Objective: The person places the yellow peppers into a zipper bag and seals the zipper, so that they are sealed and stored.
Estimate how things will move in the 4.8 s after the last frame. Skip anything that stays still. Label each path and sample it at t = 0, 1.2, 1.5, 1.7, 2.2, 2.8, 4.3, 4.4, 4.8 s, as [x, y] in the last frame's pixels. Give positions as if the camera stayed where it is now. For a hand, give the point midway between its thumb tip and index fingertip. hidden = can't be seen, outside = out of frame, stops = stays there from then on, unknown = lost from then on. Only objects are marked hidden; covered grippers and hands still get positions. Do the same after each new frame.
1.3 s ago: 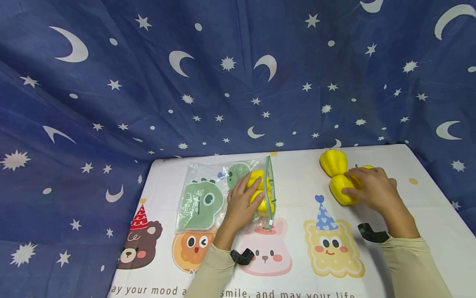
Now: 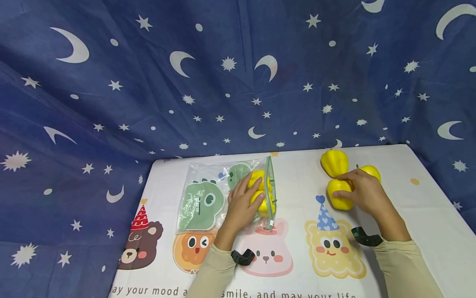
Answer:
yellow bell pepper: [341, 194] [328, 190] [324, 187] [322, 186] [311, 183] [299, 182] [287, 180] [286, 180] [282, 181]
right hand: [334, 188] [329, 181] [327, 177] [324, 175] [316, 172] [305, 171] [292, 172] stops

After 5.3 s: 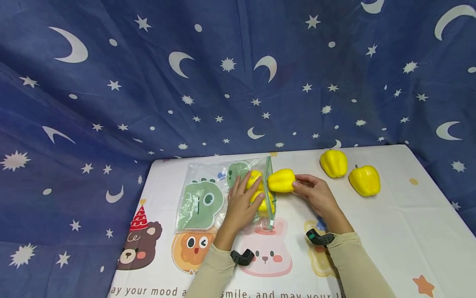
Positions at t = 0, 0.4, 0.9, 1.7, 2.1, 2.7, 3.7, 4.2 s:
yellow bell pepper: [282, 181] [282, 183] [279, 179] [270, 177] [265, 173] [266, 173] [262, 175] [260, 175]
right hand: [293, 179] [295, 181] [291, 180] [283, 178] [273, 181] [276, 179] [276, 181] [276, 184]

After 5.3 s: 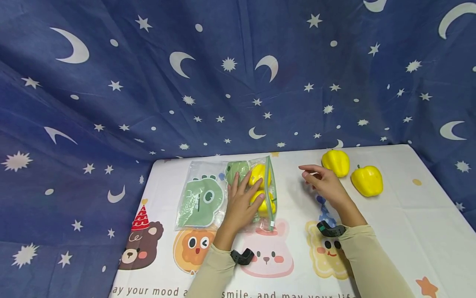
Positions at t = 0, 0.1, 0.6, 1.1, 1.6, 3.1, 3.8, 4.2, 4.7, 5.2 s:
yellow bell pepper: [335, 163] [335, 163] [335, 163] [335, 164] [335, 163] [323, 164] [312, 175] [303, 182] [291, 193] [284, 194]
right hand: [300, 170] [305, 167] [334, 153] [341, 156] [338, 161] [328, 160] [316, 170] [304, 178] [294, 191] [293, 189]

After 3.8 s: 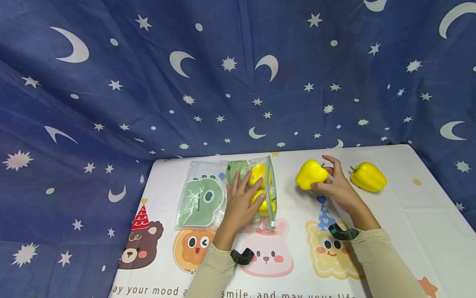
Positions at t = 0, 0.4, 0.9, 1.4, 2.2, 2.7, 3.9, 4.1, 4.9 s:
yellow bell pepper: [312, 175] [303, 181] [291, 193] [284, 194] [280, 195] [279, 194] [269, 192] [268, 192] [258, 188]
right hand: [316, 170] [304, 178] [294, 191] [293, 189] [291, 189] [291, 188] [283, 190] [282, 190] [274, 190]

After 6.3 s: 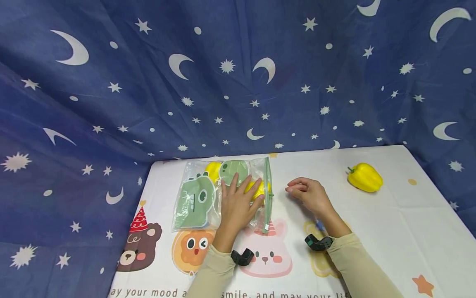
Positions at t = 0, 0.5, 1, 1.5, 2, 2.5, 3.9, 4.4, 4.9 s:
yellow bell pepper: [365, 177] [365, 177] [365, 177] [362, 177] [362, 177] [361, 178] [333, 176] [320, 177] [308, 177]
right hand: [287, 187] [320, 166] [349, 156] [358, 164] [360, 169] [359, 168] [339, 165] [326, 165] [311, 168]

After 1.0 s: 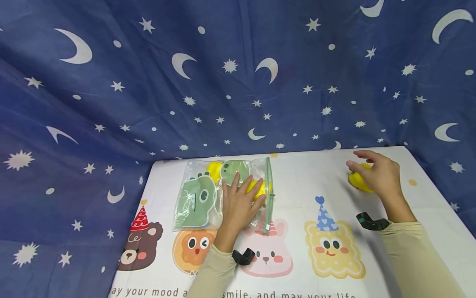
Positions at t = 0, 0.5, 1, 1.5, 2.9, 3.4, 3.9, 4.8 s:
yellow bell pepper: [363, 177] [364, 178] [364, 178] [363, 179] [335, 176] [321, 177] [309, 178] [283, 174]
right hand: [351, 157] [360, 165] [361, 169] [360, 169] [341, 165] [327, 165] [312, 168] [289, 169]

